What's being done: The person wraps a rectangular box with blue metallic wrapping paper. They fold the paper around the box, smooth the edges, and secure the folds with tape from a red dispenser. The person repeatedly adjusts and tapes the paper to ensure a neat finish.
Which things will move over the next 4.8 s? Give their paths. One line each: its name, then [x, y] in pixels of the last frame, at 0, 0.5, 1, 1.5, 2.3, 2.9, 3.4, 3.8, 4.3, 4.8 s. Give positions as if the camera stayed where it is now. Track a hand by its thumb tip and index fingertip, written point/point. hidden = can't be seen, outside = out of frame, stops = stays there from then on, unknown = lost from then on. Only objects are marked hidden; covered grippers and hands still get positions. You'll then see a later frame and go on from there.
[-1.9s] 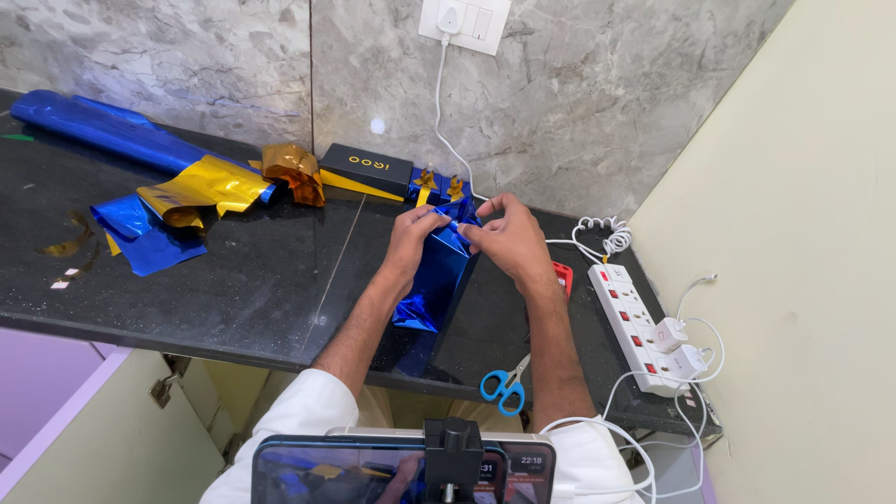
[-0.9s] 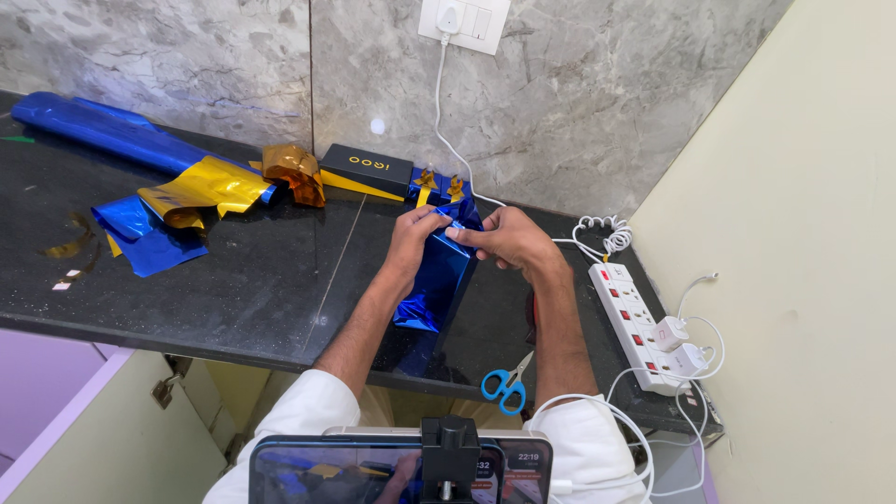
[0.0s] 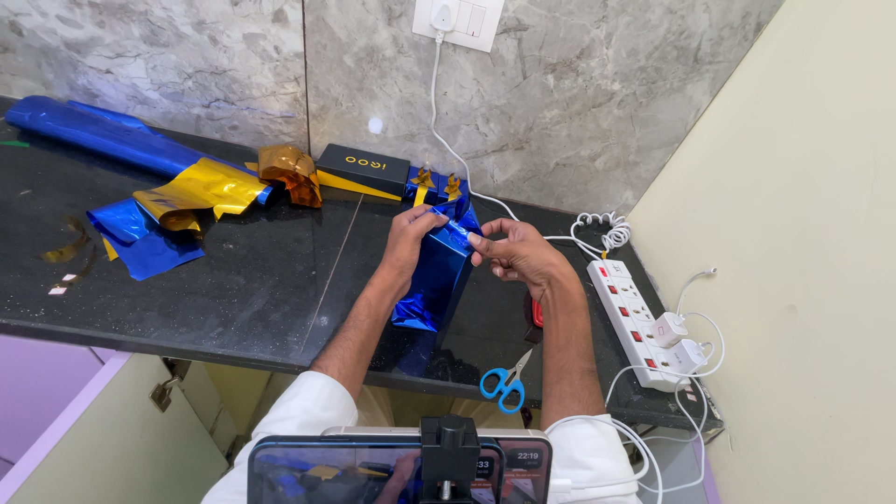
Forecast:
left hand: [440, 218]/[444, 228] [440, 218]/[443, 229] [440, 217]/[444, 226] [439, 215]/[443, 225] [438, 217]/[441, 227] [438, 218]/[443, 226] [439, 218]/[444, 224] [435, 224]/[429, 231] [429, 231]/[406, 244] [438, 235]/[441, 217]
right hand: [468, 237]/[480, 237] [469, 238]/[481, 240] [485, 234]/[480, 251] [468, 258]/[482, 240] [468, 251]/[462, 239] [436, 268]/[469, 244] [444, 267]/[465, 262] [458, 261]/[475, 254] [429, 261]/[456, 224] [430, 265]/[446, 227]

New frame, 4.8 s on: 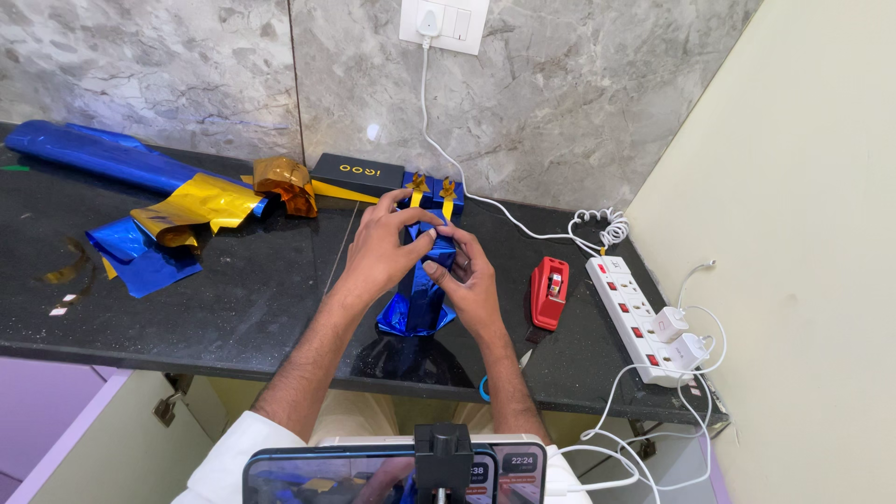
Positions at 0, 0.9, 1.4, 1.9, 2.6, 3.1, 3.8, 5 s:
left hand: [432, 238]/[434, 219] [429, 231]/[366, 188] [429, 233]/[369, 189] [428, 232]/[369, 188] [426, 231]/[366, 187] [426, 230]/[368, 187] [425, 232]/[370, 192] [426, 233]/[389, 206]
right hand: [425, 268]/[441, 229] [547, 283]/[551, 294] [554, 282]/[548, 291] [561, 277]/[549, 292] [550, 293]/[536, 296] [548, 300]/[539, 309] [544, 305]/[537, 317] [450, 240]/[437, 248]

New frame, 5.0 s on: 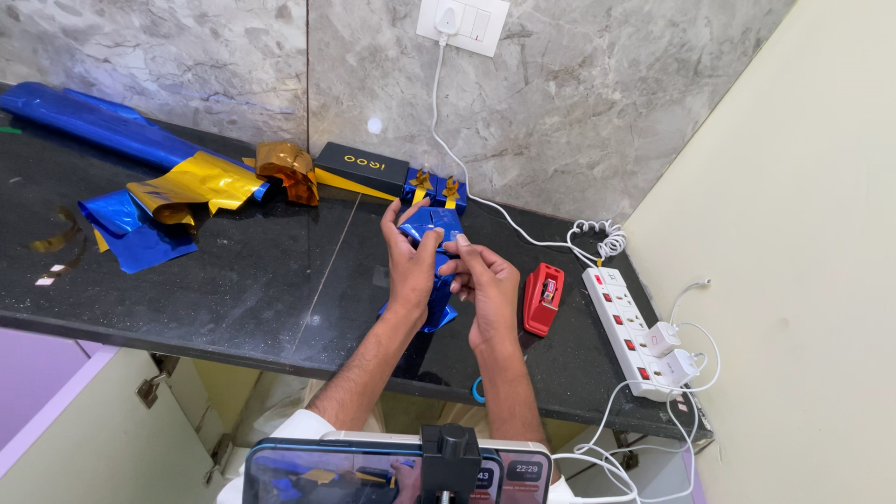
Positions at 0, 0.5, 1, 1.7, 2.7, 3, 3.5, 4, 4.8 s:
left hand: [437, 232]/[400, 202] [437, 230]/[399, 199] [437, 233]/[399, 203] [439, 231]/[403, 202] [449, 234]/[402, 200] [452, 236]/[404, 201] [452, 237]/[405, 202] [452, 237]/[405, 203] [458, 243]/[442, 211]
right hand: [462, 241]/[447, 248] [451, 243]/[443, 253] [450, 241]/[441, 259] [444, 255]/[434, 270] [428, 288]/[433, 306] [441, 258]/[460, 278] [439, 253]/[472, 261] [437, 259]/[470, 263] [433, 273]/[479, 235]

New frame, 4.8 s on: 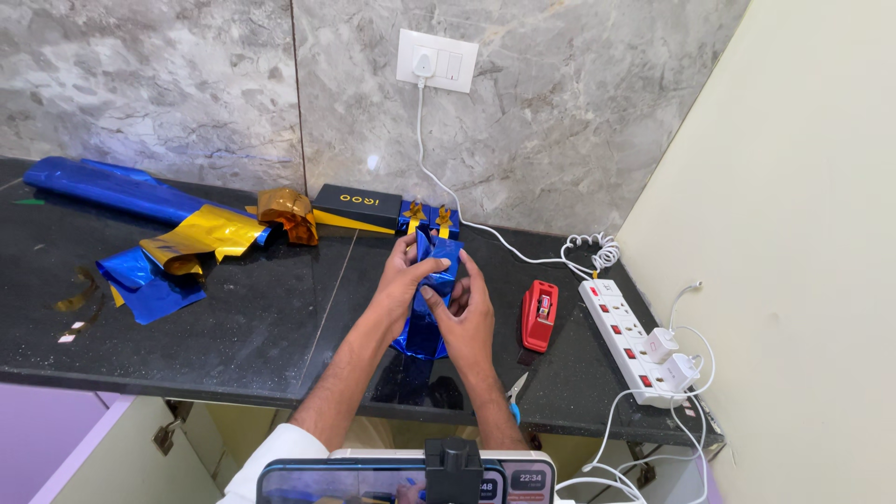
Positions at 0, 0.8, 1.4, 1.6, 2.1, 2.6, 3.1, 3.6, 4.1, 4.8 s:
left hand: [443, 263]/[428, 235] [426, 250]/[434, 250] [427, 248]/[424, 243] [425, 248]/[424, 242] [434, 250]/[433, 240] [424, 251]/[427, 240] [424, 248]/[425, 240] [423, 259]/[429, 248] [422, 276]/[424, 257] [416, 272]/[430, 253]
right hand: [422, 293]/[463, 254] [427, 281]/[462, 245] [454, 255]/[459, 238] [451, 249]/[451, 241] [446, 250]/[447, 241] [447, 250]/[446, 241] [443, 265]/[446, 245] [441, 268]/[446, 249] [435, 284]/[445, 254] [439, 275]/[443, 253]

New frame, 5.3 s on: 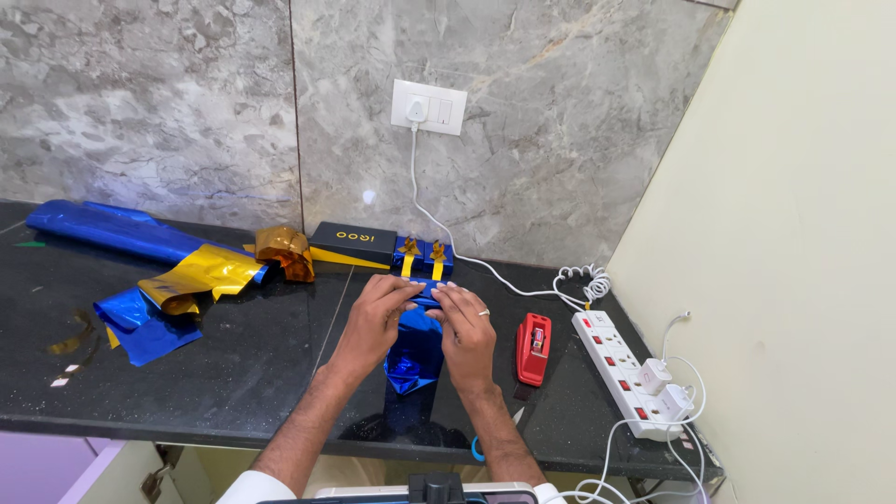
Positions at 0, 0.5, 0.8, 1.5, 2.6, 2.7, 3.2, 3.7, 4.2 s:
box wrapped in blue metallic paper: [416, 335] [417, 333] [419, 333] [430, 306] [438, 292] [437, 293] [447, 285] [444, 283] [434, 294]
left hand: [408, 306]/[421, 285] [412, 301]/[419, 289] [413, 301]/[421, 289] [425, 331]/[383, 257] [376, 345]/[379, 337] [370, 341]/[378, 327] [392, 343]/[388, 347] [387, 323]/[388, 303] [364, 306]/[363, 302]
right hand: [433, 312]/[436, 293] [422, 314]/[435, 288] [428, 315]/[439, 285] [431, 314]/[449, 291] [442, 296]/[459, 277] [444, 294]/[460, 275] [453, 289]/[470, 269] [452, 293]/[466, 273] [453, 306]/[464, 279]

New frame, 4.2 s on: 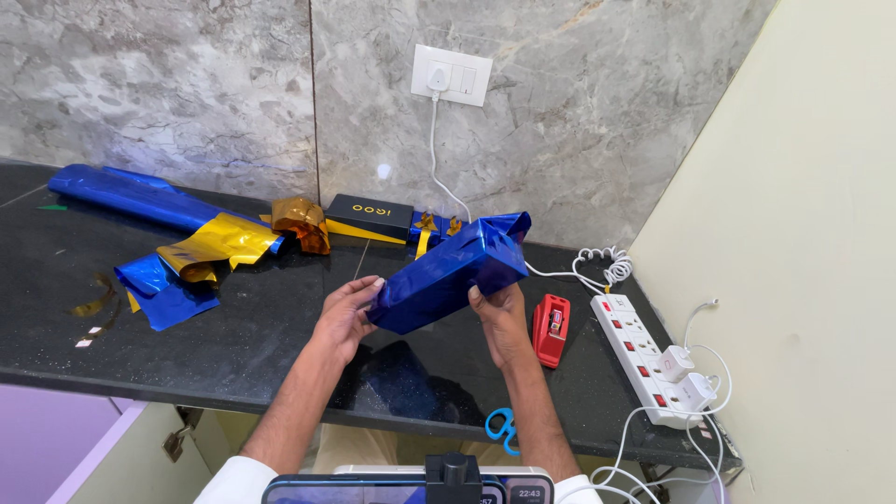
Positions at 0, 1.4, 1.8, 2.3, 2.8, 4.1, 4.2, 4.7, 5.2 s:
box wrapped in blue metallic paper: [449, 274] [437, 307] stops
left hand: [378, 284]/[377, 279] [384, 297]/[365, 282] [374, 292]/[378, 282] [383, 296]/[386, 276] [347, 295]/[363, 286] [381, 280]/[379, 302] [380, 280]/[378, 299] [390, 287]/[389, 297] [389, 288]/[392, 296]
right hand: [470, 288]/[481, 261] [399, 322]/[404, 285] [404, 321]/[402, 294] [402, 319]/[408, 284] [404, 320]/[401, 289] [513, 304]/[513, 305] [513, 306]/[511, 307] [509, 308]/[508, 310] [540, 316]/[540, 320]

